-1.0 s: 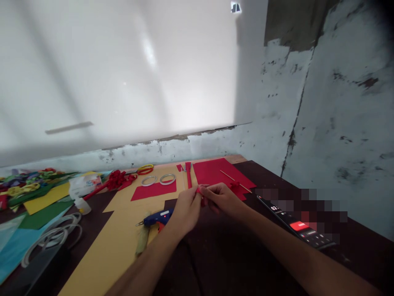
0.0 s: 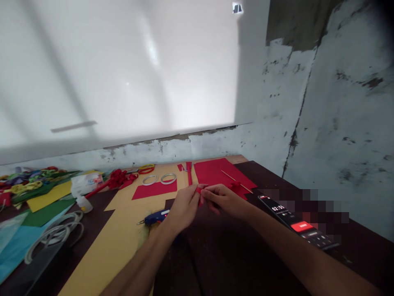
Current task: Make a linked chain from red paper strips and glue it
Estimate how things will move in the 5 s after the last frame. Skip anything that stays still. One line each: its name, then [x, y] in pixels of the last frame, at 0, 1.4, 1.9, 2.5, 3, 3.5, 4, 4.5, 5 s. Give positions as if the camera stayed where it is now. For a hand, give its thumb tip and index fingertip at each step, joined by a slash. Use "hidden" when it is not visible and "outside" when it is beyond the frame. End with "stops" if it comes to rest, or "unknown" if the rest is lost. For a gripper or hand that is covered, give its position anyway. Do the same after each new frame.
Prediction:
red paper strip: [202, 197] [201, 199] [204, 196] [207, 206] [208, 209] [206, 208] [209, 204] [209, 204] [209, 201]
left hand: [200, 189]/[202, 204] [200, 179]/[210, 178] [194, 179]/[195, 178] [206, 191]/[205, 187] stops
right hand: [202, 190]/[203, 206] [199, 194]/[202, 197] [201, 191]/[199, 192] [205, 190]/[207, 190] stops

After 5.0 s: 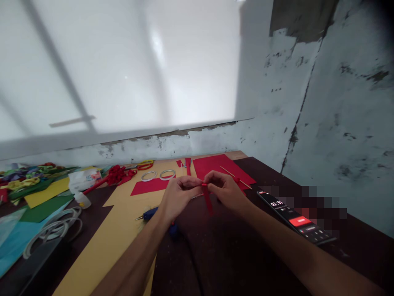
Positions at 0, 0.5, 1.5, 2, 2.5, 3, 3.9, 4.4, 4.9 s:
red paper strip: [207, 197] [207, 196] [206, 195] [205, 193] [204, 191] [204, 191] [204, 189] [205, 188] [202, 190]

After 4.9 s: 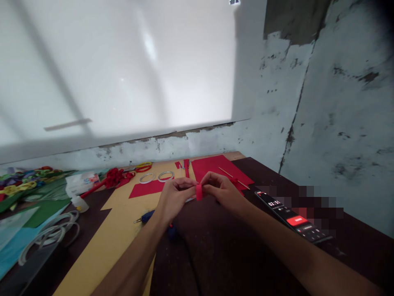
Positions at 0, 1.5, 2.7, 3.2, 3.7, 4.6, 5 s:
left hand: [203, 188]/[201, 185] [205, 189]/[205, 189] [202, 191]/[202, 190] [200, 192]/[202, 191] stops

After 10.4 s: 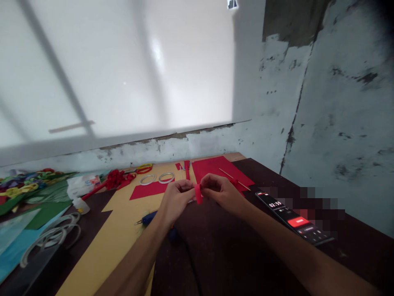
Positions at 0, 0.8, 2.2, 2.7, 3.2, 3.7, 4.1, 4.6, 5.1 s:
red paper strip: [198, 193] [202, 192] [186, 182] [185, 180] [189, 176] [196, 179] [199, 179] [199, 184] [202, 187]
red paper chain: [236, 183] [236, 183] [211, 193] [205, 200] [205, 196] [206, 199] [205, 199] [202, 204] [203, 206]
left hand: [204, 189]/[202, 191] [203, 195]/[203, 195] [190, 182]/[186, 182] [196, 182]/[193, 182] [194, 180]/[192, 176] [201, 185]/[196, 178] [200, 182]/[198, 180] [200, 185]/[198, 183] [203, 189]/[201, 187]
right hand: [200, 190]/[203, 188] [204, 194]/[205, 192] [206, 186]/[205, 181] [200, 193]/[200, 182] [209, 176]/[207, 174] [209, 176]/[205, 171] [206, 179]/[206, 176] [204, 186]/[201, 184] [203, 187]/[201, 184]

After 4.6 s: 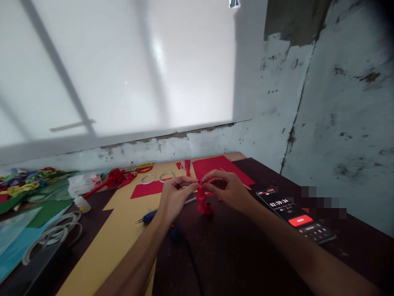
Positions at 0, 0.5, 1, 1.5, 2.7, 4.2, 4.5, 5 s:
red paper strip: [200, 183] [203, 186] [198, 184] [199, 182] [198, 181] [142, 162] [141, 161] [148, 162]
red paper chain: [204, 203] [204, 205] [203, 203] [206, 201] [200, 203] [144, 184] [143, 188] [148, 185]
blue hot glue gun: [151, 217] [151, 217] [151, 217] [151, 217] [151, 217] [156, 218] [158, 216] [191, 174]
left hand: [201, 184]/[199, 183] [204, 189]/[202, 186] [200, 188]/[199, 182] [201, 185]/[196, 179] [201, 186]/[198, 181] [140, 162]/[138, 157] [138, 161]/[138, 156] [146, 163]/[144, 157]
right hand: [205, 186]/[202, 183] [204, 187]/[202, 183] [202, 186]/[201, 184] [206, 182]/[202, 179] [207, 189]/[204, 181] [163, 230]/[175, 223] [169, 223]/[173, 216] [194, 182]/[199, 180]

